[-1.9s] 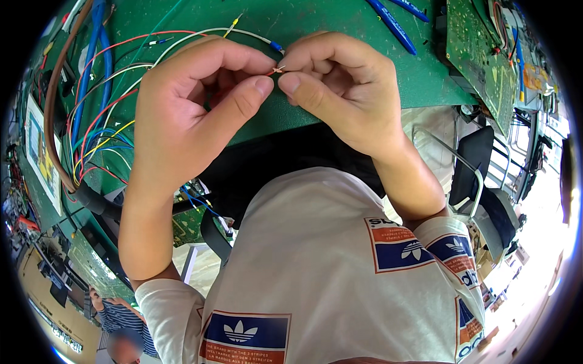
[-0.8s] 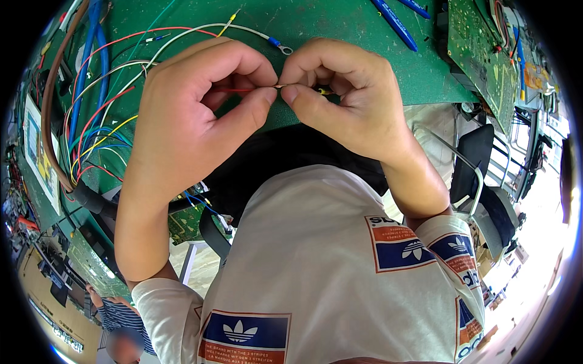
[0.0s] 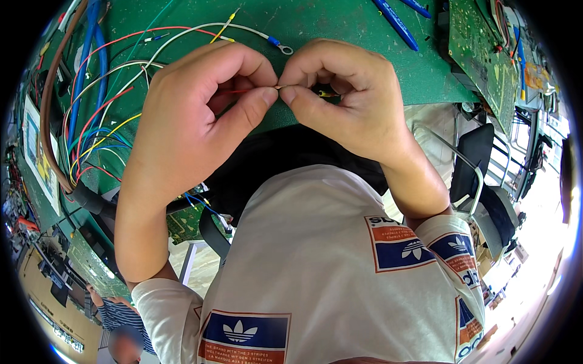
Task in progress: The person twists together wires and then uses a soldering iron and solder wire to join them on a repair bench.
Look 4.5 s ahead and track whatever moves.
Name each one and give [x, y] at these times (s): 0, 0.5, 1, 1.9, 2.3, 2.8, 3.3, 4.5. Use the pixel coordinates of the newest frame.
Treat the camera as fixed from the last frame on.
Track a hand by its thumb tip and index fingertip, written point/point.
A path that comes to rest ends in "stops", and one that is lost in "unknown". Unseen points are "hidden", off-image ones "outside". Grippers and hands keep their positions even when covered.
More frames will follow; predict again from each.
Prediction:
red wire with stripped end: [240, 91] [240, 86] [236, 81] [268, 72] [265, 79] [264, 73] hidden [247, 59]
short green wire with black sleeve and ferrule: [322, 94] [313, 87] [279, 74] [311, 58] [307, 63] [307, 55] hidden [267, 54]
left hand: [268, 94]/[261, 83] [267, 89]/[266, 79] [266, 81]/[261, 74] [259, 80]/[249, 74] [259, 82]/[249, 72] [258, 77]/[248, 73] [243, 64]/[242, 70] [237, 62]/[240, 67]
right hand: [289, 95]/[288, 85] [291, 90]/[287, 77] [295, 74]/[290, 66] [285, 76]/[271, 49] [270, 84]/[267, 83] [274, 79]/[281, 70] [273, 57]/[265, 37] [264, 56]/[257, 40]

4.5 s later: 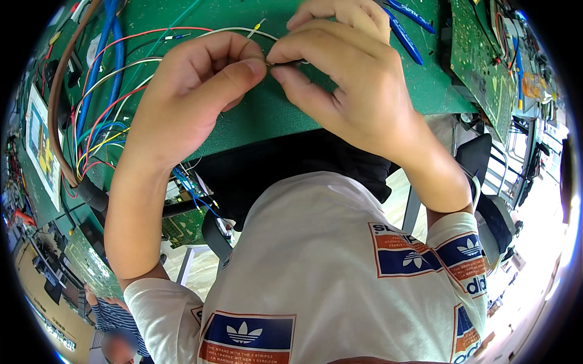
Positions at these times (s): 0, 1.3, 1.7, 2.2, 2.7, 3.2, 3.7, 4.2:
red wire with stripped end: [270, 66] [261, 80] [276, 76] [277, 74] [252, 77] [280, 78] stops
short green wire with black sleeve and ferrule: [291, 63] [314, 85] [312, 76] [314, 76] [313, 67] [329, 76] [329, 74] [319, 72]
left hand: [261, 67]/[262, 72] [253, 85]/[250, 82] [268, 84]/[260, 85] [269, 75]/[262, 77] [273, 84]/[268, 66] [262, 75]/[267, 67] [262, 75]/[265, 65] [260, 80]/[266, 70]
right hand: [288, 64]/[285, 49] [283, 82]/[283, 74] [298, 76]/[298, 65] [291, 82]/[289, 69] [293, 77]/[291, 64] [292, 85]/[290, 75] [298, 83]/[294, 71] [299, 85]/[294, 73]

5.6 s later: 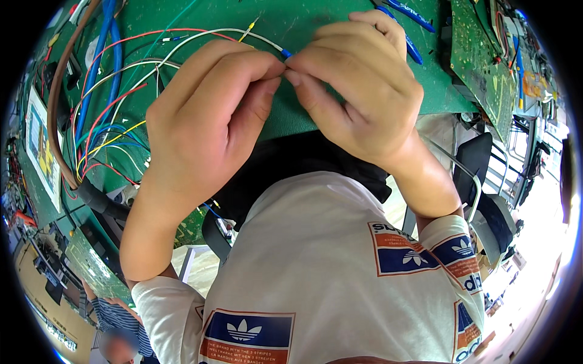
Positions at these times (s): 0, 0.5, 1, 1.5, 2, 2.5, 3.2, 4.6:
red wire with stripped end: hidden [280, 68] [244, 79] [281, 68] [279, 69] [278, 67] [265, 76] hidden
short green wire with black sleeve and ferrule: hidden hidden [305, 69] [305, 76] [330, 77] [316, 69] hidden hidden
left hand: [260, 76]/[264, 64] [260, 74]/[260, 60] [262, 74]/[258, 62] [258, 81]/[267, 64] [258, 77]/[262, 61] [259, 80]/[258, 61] [264, 77]/[260, 67] [288, 91]/[288, 80]
right hand: [293, 69]/[294, 60] [298, 67]/[296, 62] [295, 77]/[300, 57] [298, 80]/[298, 66] [297, 84]/[294, 63] [298, 76]/[300, 59] [304, 76]/[299, 62] [319, 84]/[321, 78]

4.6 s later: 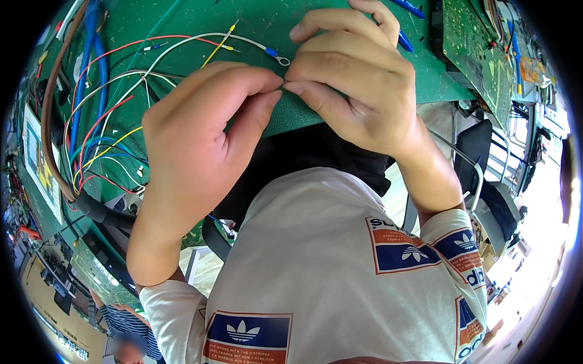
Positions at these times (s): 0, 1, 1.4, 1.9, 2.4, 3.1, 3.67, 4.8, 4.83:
red wire with stripped end: hidden [278, 83] [273, 81] [268, 74] [269, 79] [272, 80] [273, 79] [248, 78] [253, 74]
left hand: [268, 90]/[266, 79] [271, 88]/[270, 79] [263, 85]/[263, 76] [259, 84]/[256, 74] [262, 85]/[258, 80] [266, 88]/[258, 83] [269, 88]/[262, 80] [252, 87]/[250, 81] [252, 86]/[251, 80]
right hand: [299, 80]/[299, 74] [306, 86]/[307, 78] [309, 91]/[310, 74] [309, 87]/[308, 56] [304, 85]/[307, 66] [302, 88]/[307, 71] [304, 89]/[306, 75] unknown

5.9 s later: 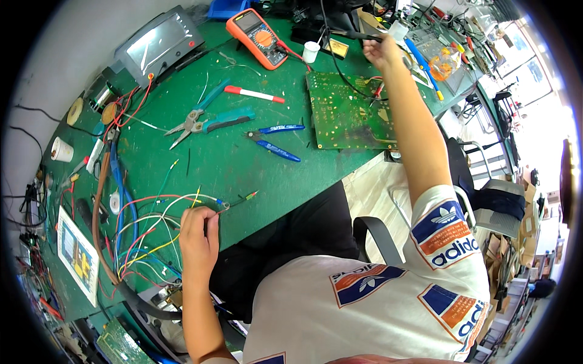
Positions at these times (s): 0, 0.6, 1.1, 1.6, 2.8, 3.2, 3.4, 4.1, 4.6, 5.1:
red wire with stripped end: [220, 212] [216, 225] [210, 239] [210, 239] [210, 239] [210, 239] [210, 239] [214, 252] [215, 246] [210, 206]
short green wire with black sleeve and ferrule: [242, 200] [245, 211] [249, 226] [249, 226] [249, 226] [249, 226] [249, 226] [242, 261] [249, 248] [235, 187]
soldering iron: [357, 35] [355, 84] [278, 183] [286, 176] [332, 146] [298, 161] [282, 167] [219, 173] [218, 180] [219, 170]
silver solder wire: [146, 124] [146, 124] [146, 124] [152, 130] [232, 227] [226, 231] [226, 235] [226, 242] [239, 214] [237, 170]
left hand: [214, 217]/[211, 215] [214, 226]/[209, 219] [113, 214]/[109, 204] [151, 130]/[155, 113] [234, 187]/[231, 181] [207, 204]/[215, 191] [200, 203]/[209, 189] [202, 245]/[208, 237] [206, 241]/[202, 238] [204, 202]/[200, 199]
right hand: [378, 34]/[373, 39] [427, 99]/[396, 83] [361, 169]/[332, 165] [365, 163]/[326, 159] [346, 153]/[330, 155] [310, 161]/[306, 168] [305, 168]/[298, 173] [229, 203]/[232, 193] [223, 164]/[227, 163] [209, 115]/[214, 110]

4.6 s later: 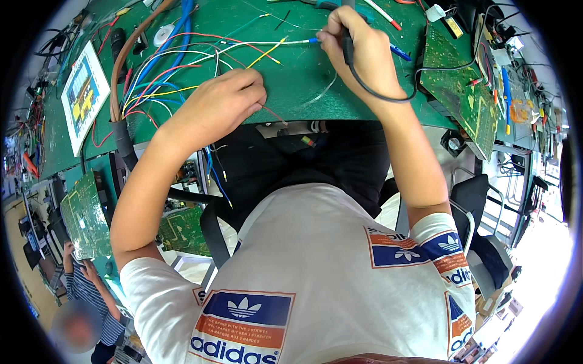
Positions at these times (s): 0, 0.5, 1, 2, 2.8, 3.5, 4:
red wire with stripped end: [271, 112] [294, 65] [293, 72] stops
short green wire with black sleeve and ferrule: [302, 136] [328, 66] [337, 75] stops
soldering iron: [347, 32] [361, 21] [378, 8] [378, 38] [423, 48] [400, 103] [366, 118]
silver solder wire: [326, 89] [355, 44] [380, 69] [322, 66] [300, 71] [303, 73] [289, 79]
left hand: [258, 106]/[256, 101] [280, 65]/[278, 58] [318, 10]/outside [240, 57]/[244, 35] [243, 86]/[239, 82] [260, 89]/[259, 83] [249, 96]/[246, 91]
right hand: [329, 36]/[339, 35] outside [343, 4]/outside [361, 75]/[380, 83] [428, 96]/[417, 87] [431, 134]/[411, 103] [375, 133]/[382, 115]

